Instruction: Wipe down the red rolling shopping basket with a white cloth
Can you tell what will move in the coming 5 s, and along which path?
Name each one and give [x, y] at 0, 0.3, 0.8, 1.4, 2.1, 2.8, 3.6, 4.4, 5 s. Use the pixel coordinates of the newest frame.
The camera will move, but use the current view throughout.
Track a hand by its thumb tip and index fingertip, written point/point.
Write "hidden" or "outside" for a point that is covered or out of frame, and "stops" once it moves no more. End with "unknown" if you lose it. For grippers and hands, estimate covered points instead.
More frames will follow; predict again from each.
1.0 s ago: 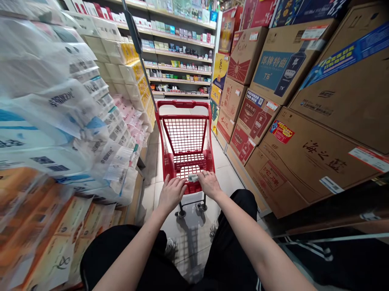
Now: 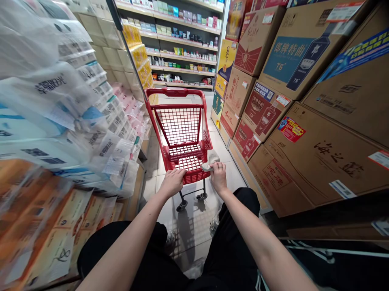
white cloth: [211, 162] [208, 166] [204, 175] [203, 176] [213, 165] [210, 164] [208, 168] [204, 171] [213, 165]
left hand: [182, 179]/[187, 175] [182, 181]/[188, 175] [187, 182]/[193, 174] [190, 181]/[194, 175] [188, 183]/[193, 174] [190, 184]/[194, 174] [191, 186]/[195, 174] [188, 183]/[190, 179] [186, 183]/[190, 180]
right hand: [213, 170]/[210, 167] [208, 176]/[206, 174] [206, 172]/[208, 172] [204, 173]/[208, 172] [212, 167]/[214, 165] [209, 170]/[207, 164] [208, 176]/[204, 166] [199, 177]/[201, 172] [215, 171]/[214, 165]

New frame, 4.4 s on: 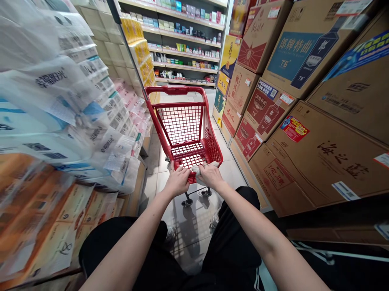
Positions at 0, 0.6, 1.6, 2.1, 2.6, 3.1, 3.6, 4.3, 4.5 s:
white cloth: [204, 168] [214, 163] [213, 161] [203, 168] [204, 174] [205, 174] [206, 174] [213, 165] [211, 161]
right hand: [199, 174]/[201, 169] [216, 169]/[214, 163] [212, 165]/[212, 158] [205, 174]/[201, 166] [205, 176]/[206, 172] [203, 175]/[206, 172] [207, 172]/[207, 173] [214, 168]/[215, 164] [213, 166]/[212, 163]

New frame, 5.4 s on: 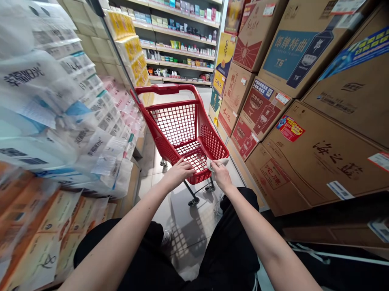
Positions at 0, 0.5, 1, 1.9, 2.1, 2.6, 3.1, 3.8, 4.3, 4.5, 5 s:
red rolling shopping basket: [184, 140] [183, 140] [183, 141] [185, 142] [186, 142] [184, 142] [185, 143] [180, 146] [173, 148] stops
white cloth: [215, 163] [208, 170] [210, 171] [216, 172] [215, 174] [216, 172] [222, 170] [216, 163] [218, 162] [208, 161] [216, 161]
left hand: [192, 175]/[196, 174] [192, 171]/[195, 164] [199, 169]/[201, 166] [198, 164]/[200, 161] [199, 164]/[201, 160] [202, 165]/[205, 161] [196, 164]/[201, 155] [193, 159]/[192, 157] [174, 161]/[177, 159] [176, 162]/[179, 161] [177, 162]/[177, 163]
right hand: [214, 170]/[209, 164] [208, 176]/[203, 169] [208, 177]/[204, 170] [214, 178]/[211, 169] [210, 184]/[213, 169] [215, 174]/[213, 169] [222, 172]/[220, 167] [209, 165]/[209, 159] [212, 163]/[210, 158] [198, 164]/[197, 158] [210, 163]/[207, 157]

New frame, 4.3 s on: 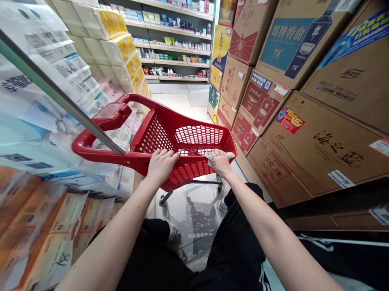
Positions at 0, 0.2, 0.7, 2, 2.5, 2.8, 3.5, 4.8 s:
red rolling shopping basket: [173, 145] [173, 145] [173, 145] [176, 146] [178, 145] [179, 145] [180, 146] [182, 147]
white cloth: [219, 157] [208, 156] [217, 157] [202, 158] [226, 156] [224, 154] [222, 154] [215, 155]
left hand: [175, 158]/[178, 156] [177, 160]/[180, 158] [177, 159]/[178, 160] [181, 161]/[182, 160] [181, 159]/[182, 159] [183, 158]/[184, 158] [176, 158]/[175, 159] [175, 159]/[175, 161]
right hand: [212, 158]/[210, 154] [199, 160]/[197, 155] [211, 159]/[208, 153] [194, 162]/[190, 152] [222, 158]/[218, 153] [216, 157]/[212, 150] [217, 158]/[214, 152] [209, 159]/[204, 151]

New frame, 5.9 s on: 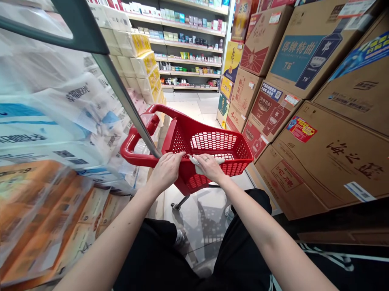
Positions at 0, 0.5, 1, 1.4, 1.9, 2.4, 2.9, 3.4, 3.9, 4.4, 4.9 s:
white cloth: [203, 162] [196, 160] [209, 160] [216, 159] [243, 157] [215, 156] [211, 157] [213, 166] [199, 168] [201, 155] [230, 154]
left hand: [178, 164]/[187, 154] [172, 164]/[182, 157] [172, 163]/[181, 155] [173, 162]/[181, 155] [183, 162]/[184, 155] [188, 162]/[187, 154] [187, 162]/[188, 153] [182, 161]/[188, 153] stops
right hand: [198, 164]/[194, 155] [194, 165]/[189, 163] [205, 166]/[200, 163] [211, 165]/[208, 164] [244, 162]/[240, 159] [217, 163]/[213, 161] [214, 164]/[210, 161] [217, 171]/[213, 171] [201, 175]/[198, 174] [203, 161]/[198, 153] [232, 159]/[230, 153]

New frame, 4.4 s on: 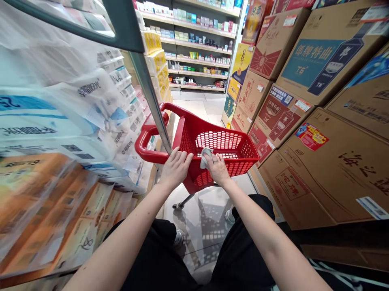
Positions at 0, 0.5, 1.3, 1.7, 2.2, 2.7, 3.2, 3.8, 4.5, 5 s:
white cloth: [206, 157] [236, 157] [207, 160] [194, 156] [225, 161] [225, 160] [200, 159] [219, 159] [222, 159] [207, 158]
right hand: [208, 164]/[204, 154] [238, 162]/[236, 156] [208, 164]/[208, 158] [192, 163]/[195, 157] [224, 165]/[225, 160] [225, 164]/[226, 159] [200, 163]/[202, 159] [220, 162]/[219, 157] [224, 161]/[222, 158] [208, 160]/[207, 158]

